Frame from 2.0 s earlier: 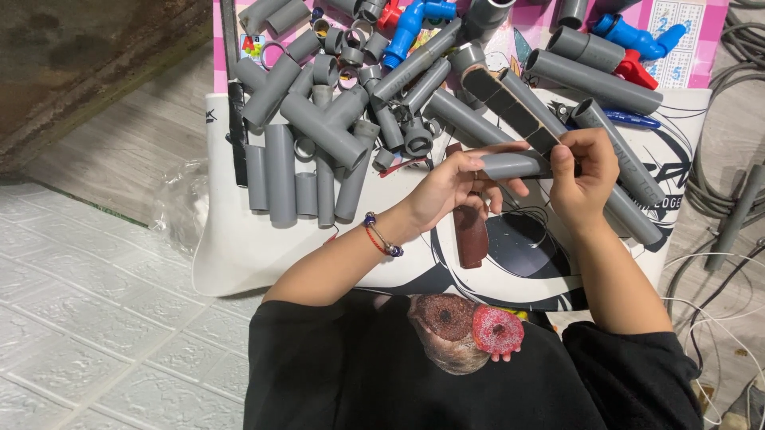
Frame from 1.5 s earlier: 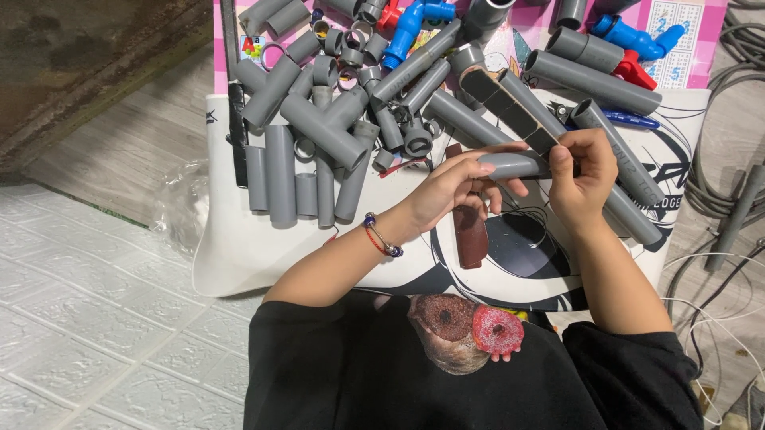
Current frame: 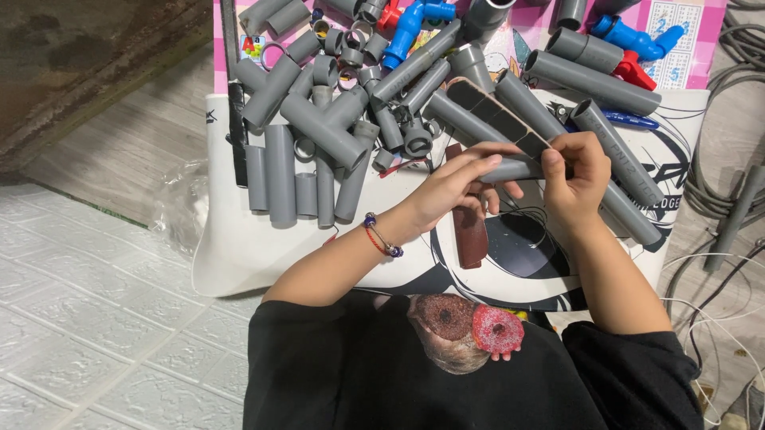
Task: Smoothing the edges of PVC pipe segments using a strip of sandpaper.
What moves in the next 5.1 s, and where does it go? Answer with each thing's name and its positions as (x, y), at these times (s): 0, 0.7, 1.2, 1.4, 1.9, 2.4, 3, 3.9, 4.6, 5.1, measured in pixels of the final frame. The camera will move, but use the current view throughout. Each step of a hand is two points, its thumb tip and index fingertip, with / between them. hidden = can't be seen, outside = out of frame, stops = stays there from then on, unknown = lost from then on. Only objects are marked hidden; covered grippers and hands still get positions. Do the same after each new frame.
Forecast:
short gray PVC pipe with tapered end: (510, 168) (518, 177) (512, 169) (507, 160) (511, 159) (511, 161) (507, 154) stops
long black sandpaper strip: (504, 122) (520, 111) (549, 96) (537, 103) (534, 99) (536, 97) (532, 102) (530, 101) stops
left hand: (489, 159)/(517, 149) (496, 184)/(532, 155) (496, 202)/(526, 148) (499, 198)/(519, 150) (499, 197)/(522, 154) (502, 206)/(522, 154) (495, 170)/(517, 147) (479, 149)/(515, 139) (454, 131)/(513, 138) (477, 149)/(512, 138)
right hand: (551, 146)/(547, 150) (563, 142)/(557, 143) (581, 139)/(587, 139) (574, 141)/(580, 142) (572, 139)/(578, 140) (573, 138)/(579, 141) (572, 140)/(576, 141) stops

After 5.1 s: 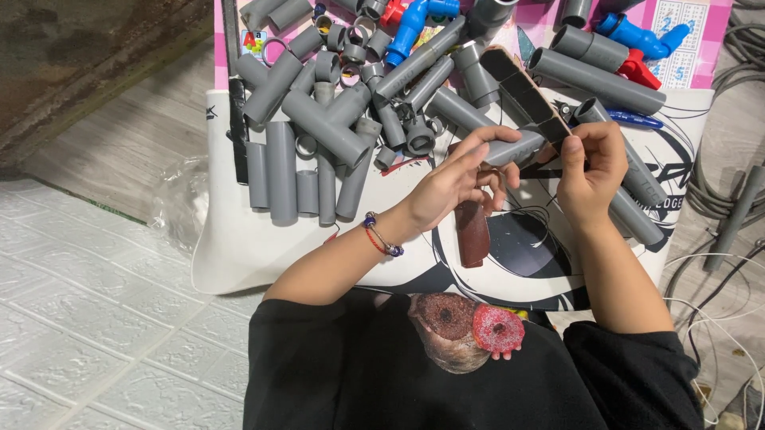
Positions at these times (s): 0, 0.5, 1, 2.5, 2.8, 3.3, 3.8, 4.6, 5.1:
left hand: (481, 147)/(516, 136) (468, 157)/(518, 134) (465, 153)/(518, 134) (477, 147)/(519, 134) (477, 162)/(518, 133) (466, 166)/(511, 132) (474, 183)/(507, 132) (480, 178)/(511, 132) (483, 175)/(512, 133)
right hand: (570, 138)/(575, 141) (569, 139)/(574, 141) (570, 140)/(574, 141) (568, 140)/(572, 142) (566, 141)/(571, 142) (567, 140)/(570, 143) (563, 141)/(568, 142) stops

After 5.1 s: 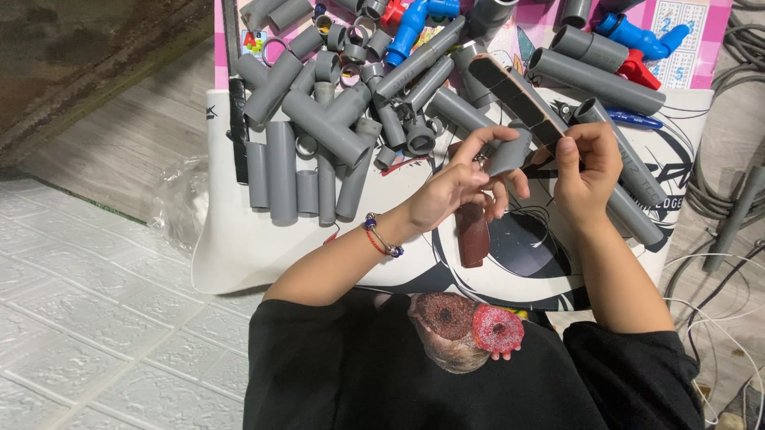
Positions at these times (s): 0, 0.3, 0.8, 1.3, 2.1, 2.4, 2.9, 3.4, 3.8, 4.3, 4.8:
long black sandpaper strip: (521, 104) (522, 104) (517, 107) (517, 107) (507, 195) (501, 200) (505, 199) (494, 209) (494, 209) (512, 191) (478, 214)
left hand: (483, 175)/(512, 133) (485, 172)/(512, 133) (502, 175)/(518, 133) (501, 178)/(507, 127) (493, 176)/(500, 141) (502, 191)/(510, 160) (508, 196)/(511, 160) (506, 192)/(509, 162) (506, 193)/(509, 162) (508, 192)/(509, 160) (508, 172)/(515, 151)
right hand: (570, 138)/(563, 141) (566, 139)/(560, 142) (565, 138)/(559, 144) (563, 139)/(558, 144) (554, 158)/(553, 168) (543, 162)/(541, 170) (545, 163)/(551, 165) (540, 165)/(545, 174) (538, 168)/(544, 178) (546, 157)/(563, 155) (509, 186)/(516, 184)

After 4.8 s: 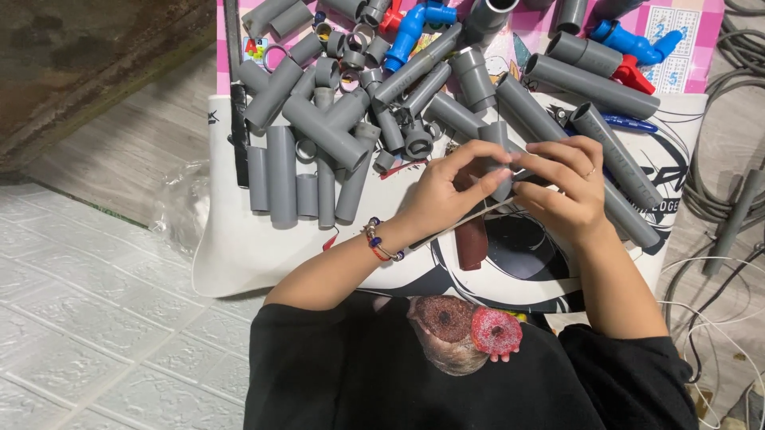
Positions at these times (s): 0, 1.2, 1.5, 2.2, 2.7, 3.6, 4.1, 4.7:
short gray PVC pipe with tapered end: (496, 161) (501, 166) (491, 159) (495, 170) (497, 170) (492, 180) (482, 156) (484, 164)
long black sandpaper strip: (476, 216) (524, 180) (476, 224) (499, 215) (508, 207) (525, 201) (479, 224) (480, 213)
left hand: (505, 175)/(512, 154) (506, 197)/(504, 128) (498, 176)/(495, 119) (499, 188)/(500, 132) (501, 190)/(499, 132) (500, 190)/(502, 142) (491, 161)/(481, 118) (494, 164)/(477, 123)
right hand: (507, 188)/(513, 187) (588, 152)/(595, 166) (524, 188)/(520, 191) (523, 178)/(531, 183) (519, 176)/(530, 182) (550, 159)/(558, 165) (505, 189)/(517, 194) (510, 188)/(512, 188)

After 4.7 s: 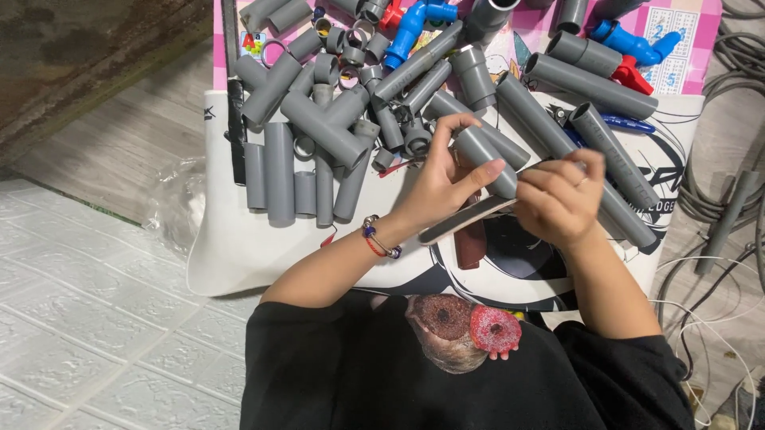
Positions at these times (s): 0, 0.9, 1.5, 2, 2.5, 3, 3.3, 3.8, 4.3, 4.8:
short gray PVC pipe with tapered end: (485, 162) (484, 168) (485, 169) (480, 167) (485, 169) (485, 171) (487, 172) (483, 173) (498, 191) (507, 185)
long black sandpaper strip: (480, 211) (503, 208) (489, 218) (512, 208) (490, 220) (504, 209) (492, 217) (603, 223) (675, 227) (722, 229)
left hand: (496, 163)/(478, 122) (496, 171)/(483, 133) (496, 176)/(484, 135) (492, 173)/(481, 131) (496, 175)/(482, 134) (498, 179)/(487, 131) (501, 180)/(492, 133) (502, 181)/(490, 132) (512, 204)/(506, 154) (518, 198)/(518, 147)
right hand: (510, 187)/(513, 187) (526, 192)/(537, 173) (524, 192)/(534, 184) (545, 174)/(550, 173) (515, 195)/(532, 185) (528, 188)/(544, 178) (518, 190)/(534, 184) outside/(718, 149) (742, 219)/(731, 218) (707, 239)/(704, 235)

